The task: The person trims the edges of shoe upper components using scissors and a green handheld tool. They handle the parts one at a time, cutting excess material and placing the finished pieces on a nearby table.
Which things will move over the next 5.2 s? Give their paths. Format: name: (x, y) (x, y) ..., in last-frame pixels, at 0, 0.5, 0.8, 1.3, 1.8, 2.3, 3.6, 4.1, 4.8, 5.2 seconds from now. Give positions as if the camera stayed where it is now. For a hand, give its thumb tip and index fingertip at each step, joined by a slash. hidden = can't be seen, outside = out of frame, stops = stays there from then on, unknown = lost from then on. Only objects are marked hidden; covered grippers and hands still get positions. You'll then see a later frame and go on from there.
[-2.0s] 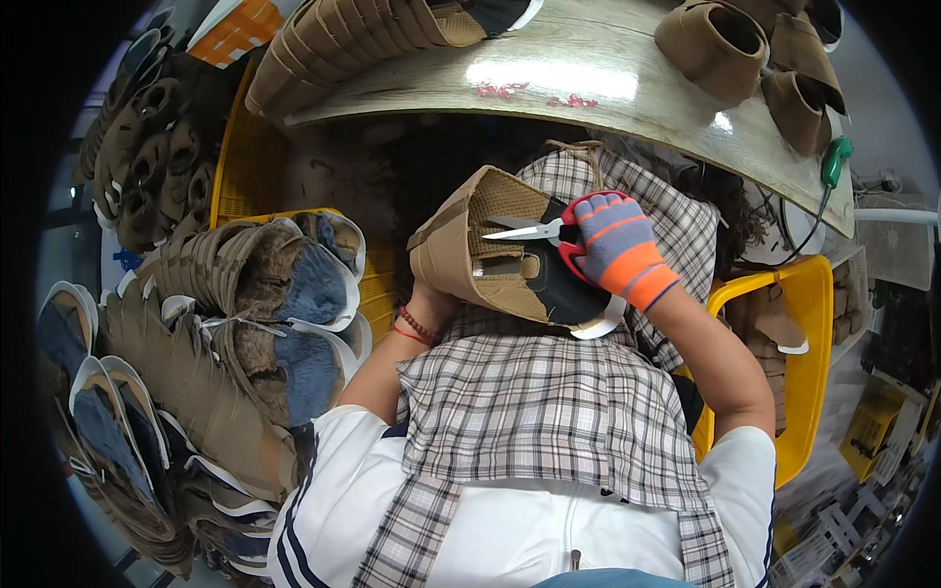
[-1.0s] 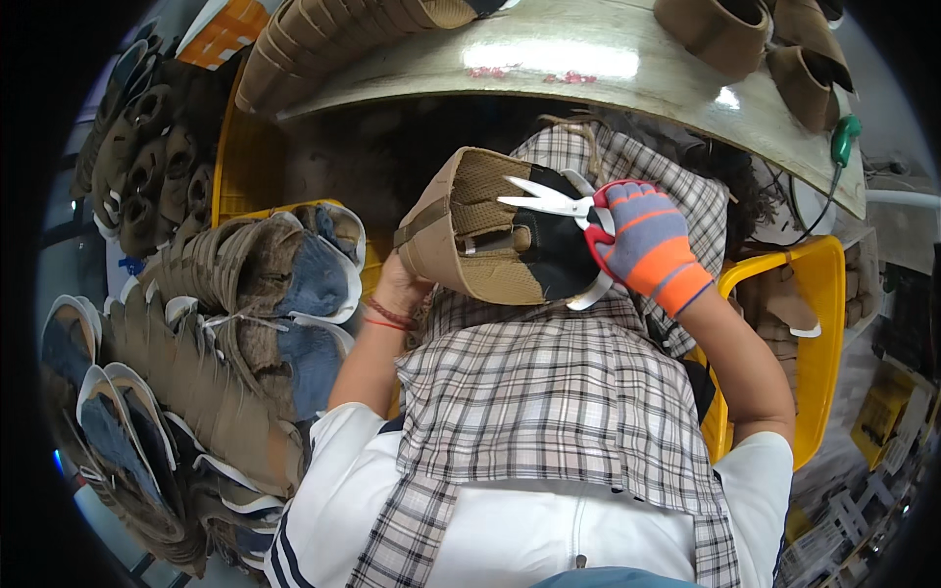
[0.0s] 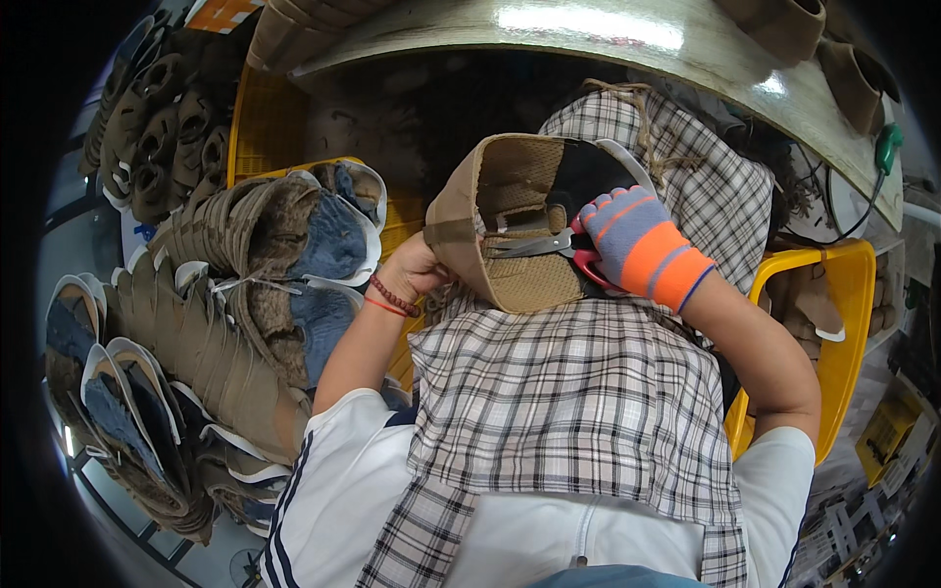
red-handled scissors: (563, 241) (562, 241) (570, 233) (555, 229) (599, 236) (588, 241) (573, 208) (564, 208) (664, 232) (665, 233)
tan shoe upper: (522, 220) (521, 219) (519, 218) (517, 218) (527, 227) (526, 227) (525, 215) (525, 212) outside (772, 2)
left hand: (470, 245)/(480, 237) (471, 243)/(482, 237) (466, 247)/(476, 240) (466, 248)/(473, 239) (476, 253)/(483, 233) (477, 255)/(489, 235) (475, 187)/(483, 164) (473, 184)/(484, 166) unknown
right hand: (592, 256)/(595, 228) (592, 257)/(594, 229) (589, 251)/(596, 227) (582, 239)/(594, 220) (614, 261)/(631, 228) (590, 289)/(627, 239) (567, 217)/(624, 256) (552, 228)/(611, 246) (659, 251)/(656, 243) (665, 260)/(657, 254)

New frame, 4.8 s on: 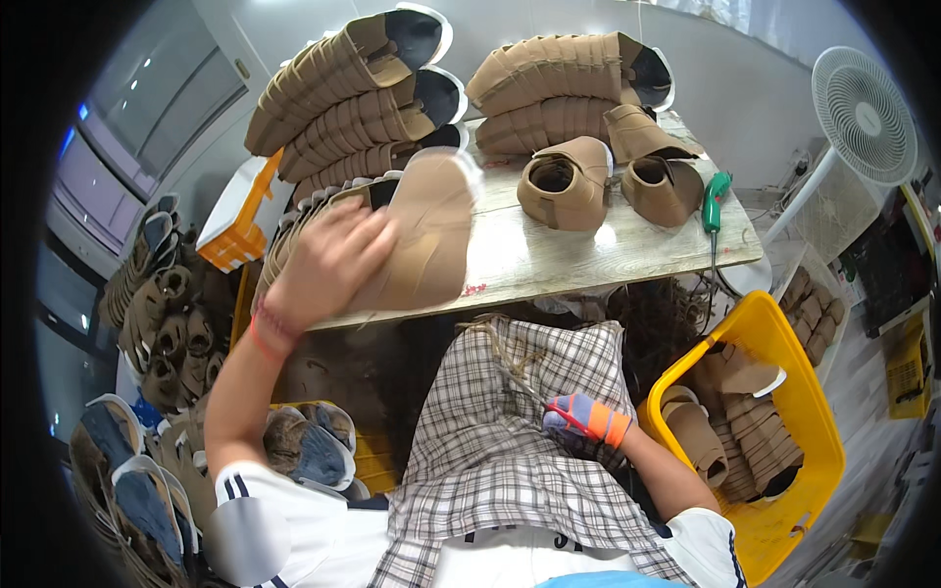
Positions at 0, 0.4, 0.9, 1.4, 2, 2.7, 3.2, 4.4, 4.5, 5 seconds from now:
red-handled scissors: (547, 407) (546, 408) (551, 394) (642, 358) (504, 390) (473, 384) (468, 388) (469, 435) (471, 434) (483, 441)
tan shoe upper: (423, 235) (569, 185) (579, 202) stops
tan shoe upper: (644, 134) (644, 134) (651, 134) (478, 302) (438, 411) (444, 410) (448, 410) (448, 435) stops
left hand: (378, 262)/(395, 234) (571, 169)/(587, 175) (628, 118)/(627, 98) (367, 271)/(390, 266) (387, 410)/(407, 406) (403, 417)/(415, 404) (406, 413)/(418, 403) (420, 460)/(423, 450) stops
right hand: (545, 421)/(548, 418) (550, 426)/(547, 425) (559, 417)/(546, 417) (617, 368)/(608, 369) (522, 397)/(516, 378) (490, 387)/(486, 368) (484, 384)/(483, 367) (488, 434)/(488, 418) (490, 433)/(492, 419) (501, 448)/(499, 427)

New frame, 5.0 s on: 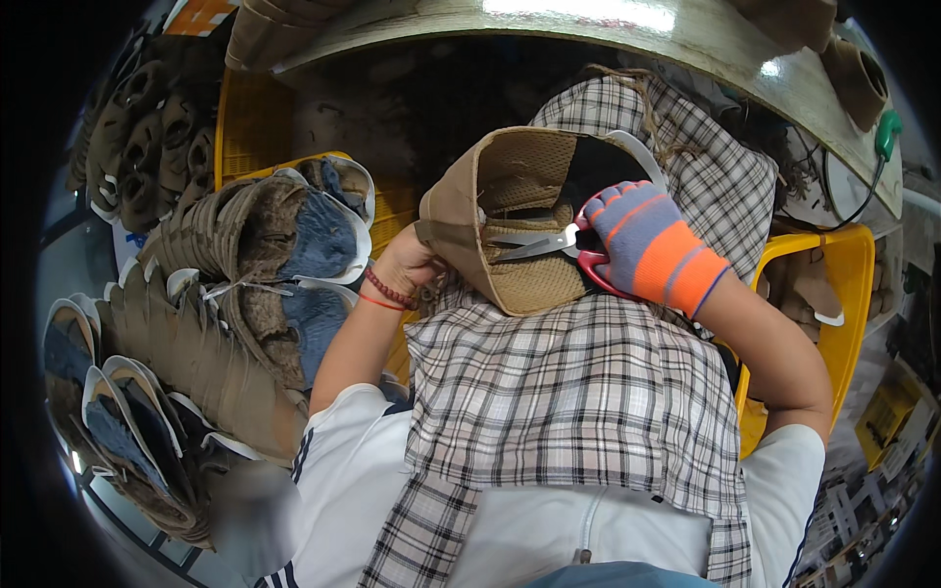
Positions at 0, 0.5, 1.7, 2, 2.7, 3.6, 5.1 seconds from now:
red-handled scissors: (568, 238) (579, 237) (608, 230) (598, 234) (563, 230) (562, 205) (613, 202)
tan shoe upper: (522, 218) (522, 219) (529, 219) (528, 221) (524, 218) (519, 211) (537, 190)
left hand: (468, 237)/(474, 223) (466, 240)/(474, 228) (482, 248)/(491, 223) (481, 247)/(491, 223) (472, 245)/(480, 222) (451, 180)/(459, 161) (466, 161)/(488, 146)
right hand: (591, 256)/(595, 224) (601, 254)/(609, 229) (629, 249)/(636, 219) (602, 281)/(638, 234) (567, 266)/(601, 231) (598, 230)/(609, 247) (622, 228)/(630, 241)

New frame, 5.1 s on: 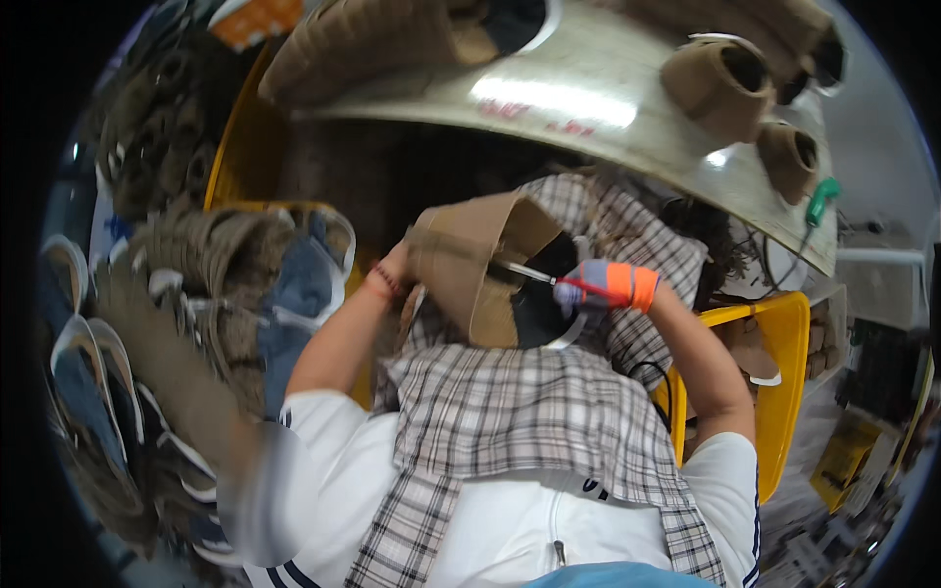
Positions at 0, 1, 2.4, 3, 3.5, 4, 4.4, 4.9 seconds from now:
red-handled scissors: (556, 281) (631, 291) (582, 272) (594, 258) (546, 252) (561, 245) (523, 302) (504, 293)
tan shoe upper: (493, 269) (727, 84) (708, 131) stops
tan shoe upper: (788, 160) (788, 160) (502, 261) (503, 270) (500, 272) (492, 267) (477, 284) (480, 286)
left hand: (438, 237)/(457, 226) (761, 81)/(781, 103) (426, 242)/(447, 236) (433, 244)/(455, 238) (440, 244)/(458, 238) (430, 240)/(442, 235) (423, 300)/(426, 294) (431, 303)/(434, 291)
right hand: (561, 302)/(568, 314) (640, 308)/(602, 325) (593, 290)/(601, 269) (600, 280)/(610, 258) (564, 266)/(574, 244) (578, 266)/(586, 245) (550, 319)/(553, 291) (525, 304)/(533, 286)

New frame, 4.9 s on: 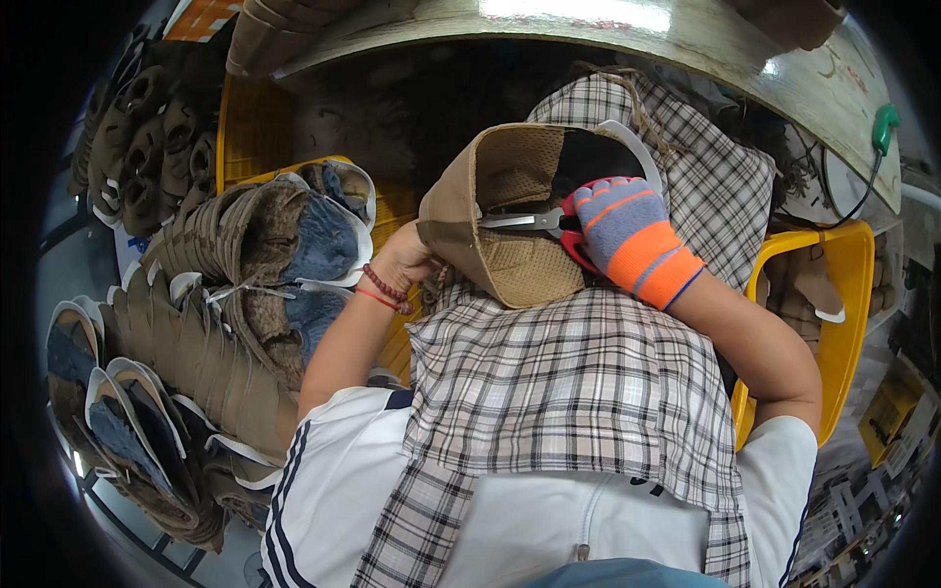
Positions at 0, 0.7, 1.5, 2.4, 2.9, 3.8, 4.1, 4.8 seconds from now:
red-handled scissors: (550, 220) (564, 236) (621, 227) (562, 227) (605, 223) (566, 199) (629, 227) (687, 221)
tan shoe upper: (522, 213) (524, 213) (526, 218) (521, 216) (523, 209) (522, 203) (515, 208) outside
left hand: (467, 240)/(469, 224) (466, 234)/(473, 223) (477, 247)/(485, 222) (471, 246)/(478, 220) (472, 229)/(476, 212) (454, 173)/(461, 164) (449, 192)/(456, 175) unknown
right hand: (576, 232)/(584, 210) (590, 251)/(593, 222) (631, 244)/(641, 216) (563, 271)/(600, 229) (612, 251)/(634, 244) (558, 227)/(611, 230) (613, 246)/(635, 237) (660, 239)/(654, 232)

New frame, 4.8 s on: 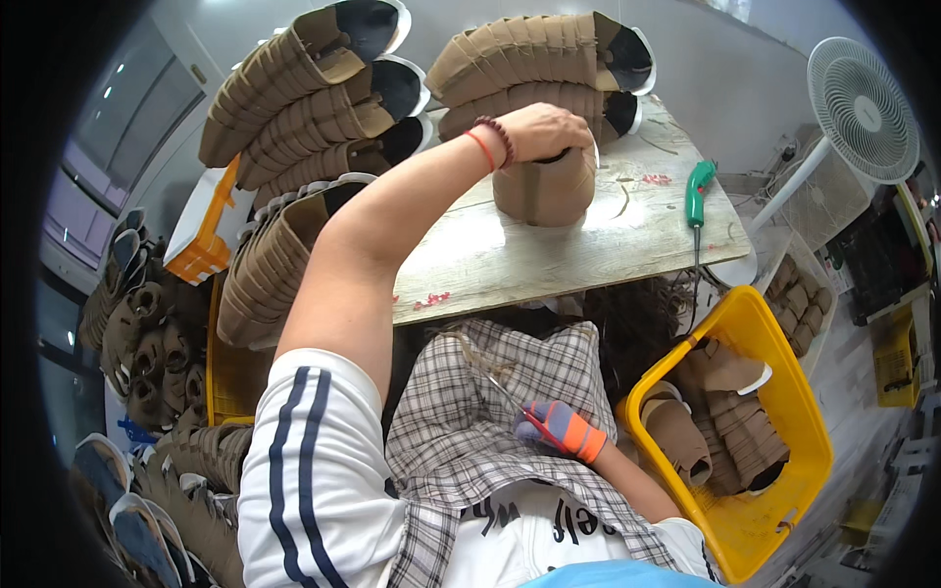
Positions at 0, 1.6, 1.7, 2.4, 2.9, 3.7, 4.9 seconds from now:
red-handled scissors: (525, 412) (647, 219) (631, 214) (629, 226) stops
tan shoe upper: (675, 435) (675, 435) (675, 435) (675, 435) (674, 436) (624, 388) (560, 352)
left hand: (560, 140)/(582, 143) outside outside (584, 390)/(603, 388) (586, 389)/(602, 387) (576, 377)/(583, 359) (493, 366)/(506, 341)
right hand: (522, 430)/(521, 426) (624, 232)/(636, 220) (624, 228)/(633, 217) (725, 451)/(711, 464) (696, 450)/(693, 459) (703, 425)/(705, 423) (688, 427)/(689, 421)

